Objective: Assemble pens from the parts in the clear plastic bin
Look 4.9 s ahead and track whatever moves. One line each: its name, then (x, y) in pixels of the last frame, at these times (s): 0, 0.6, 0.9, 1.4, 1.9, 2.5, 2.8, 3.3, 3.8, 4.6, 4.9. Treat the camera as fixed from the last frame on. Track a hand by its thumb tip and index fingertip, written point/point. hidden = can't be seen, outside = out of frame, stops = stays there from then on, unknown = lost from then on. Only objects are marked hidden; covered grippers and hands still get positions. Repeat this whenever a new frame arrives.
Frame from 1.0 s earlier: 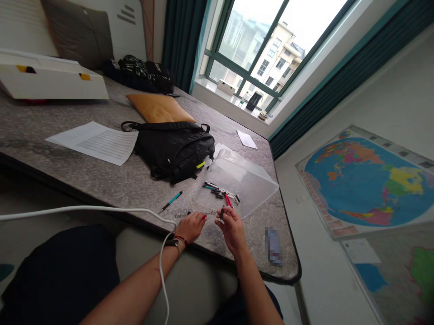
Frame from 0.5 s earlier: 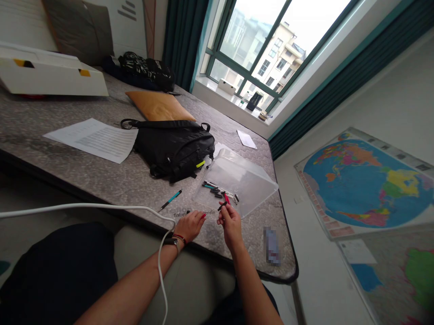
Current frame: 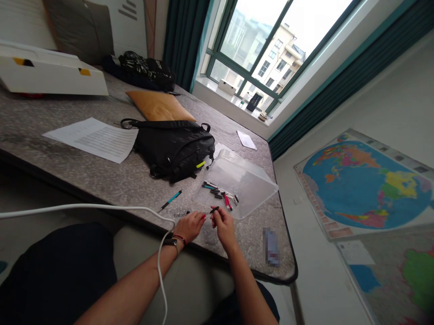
black pen grip: (214, 209) (208, 212) (208, 211) (211, 211) (215, 214) (215, 219) stops
right hand: (215, 211)/(211, 207) (208, 215)/(205, 212) (206, 214)/(206, 215) (207, 211)/(207, 212) (213, 215)/(211, 211) (213, 224)/(210, 219) (212, 223)/(211, 216) (213, 227)/(212, 219) (214, 225)/(212, 221) stops

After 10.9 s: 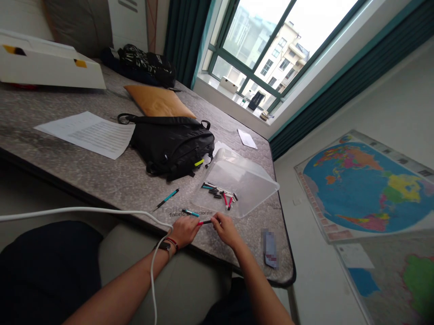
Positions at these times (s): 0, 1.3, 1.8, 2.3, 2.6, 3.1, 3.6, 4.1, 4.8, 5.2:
red pen barrel: (200, 224) (201, 223) (195, 212) (210, 220) (204, 215) (205, 215) (215, 220) (218, 230) stops
black pen grip: (207, 221) (208, 221) (198, 204) (212, 204) (204, 202) (210, 208) (222, 214) (219, 219) (215, 219) (215, 219)
silver pen tip: hidden hidden (201, 198) (214, 196) (204, 194) (213, 204) (225, 212) (219, 213) (216, 213) (215, 213)
left hand: (200, 225)/(198, 225) (202, 227)/(199, 229) (198, 214)/(195, 223) (211, 208)/(219, 214) (208, 210)/(213, 209) (213, 218)/(208, 217) (219, 224)/(218, 217) (214, 238)/(223, 227) stops
right hand: (212, 218)/(213, 224) (217, 214)/(214, 224) (236, 217)/(233, 218) (236, 219)/(230, 220) (237, 218)/(231, 220) (233, 220)/(228, 220) (229, 222)/(223, 223) (236, 217)/(231, 217) (234, 195)/(232, 196) (232, 196)/(231, 196)

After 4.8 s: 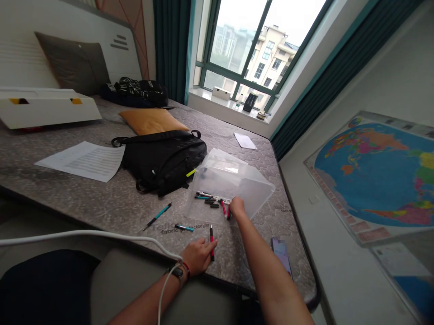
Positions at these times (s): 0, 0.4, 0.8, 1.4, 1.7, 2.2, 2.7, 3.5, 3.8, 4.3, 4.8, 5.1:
black pen grip: (211, 232) (210, 232) (210, 232) (202, 233) stops
silver pen tip: (211, 226) (210, 225) (208, 226) (197, 230) stops
small pen clicker cap: hidden hidden (228, 223) (225, 251) stops
left hand: (208, 255)/(219, 242) (208, 256)/(219, 242) (211, 254)/(219, 243) (212, 245)/(213, 237) stops
right hand: (232, 202)/(231, 203) (231, 203)/(230, 204) (225, 224)/(226, 225) (225, 255)/(224, 251) (225, 253)/(225, 251) (225, 252)/(224, 250) (224, 252)/(223, 249) (223, 255)/(222, 249) (224, 254)/(221, 250) (225, 250)/(221, 249) (224, 251)/(222, 250) (226, 249)/(221, 255)

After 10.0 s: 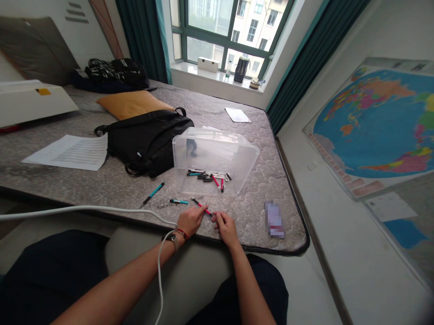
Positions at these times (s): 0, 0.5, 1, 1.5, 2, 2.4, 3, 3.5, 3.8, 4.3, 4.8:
black pen grip: (197, 202) (195, 198) (202, 197) (215, 206) (216, 206) (217, 205) (219, 209) (223, 208) (224, 206) (226, 208) (234, 200)
silver pen tip: (193, 199) (192, 195) (200, 192) (220, 201) (223, 202) (224, 202) (227, 206) (228, 207) (229, 205) (230, 207) (240, 199)
left hand: (204, 212)/(207, 206) (203, 213)/(207, 206) (205, 212)/(211, 208) (206, 216)/(209, 211) (210, 212)/(208, 215) (211, 209)/(206, 217) (212, 211)/(205, 219) (212, 213)/(207, 221) (211, 213)/(207, 221) (211, 213)/(206, 221) (210, 210)/(207, 216)
right hand: (217, 214)/(212, 215) (212, 217)/(210, 219) (210, 214)/(211, 214) (217, 199)/(217, 210) (220, 200)/(218, 211) (220, 201)/(218, 210) (221, 205)/(220, 210) (220, 208)/(220, 205) (220, 208)/(220, 205) (221, 208)/(223, 204) (239, 198)/(237, 195)

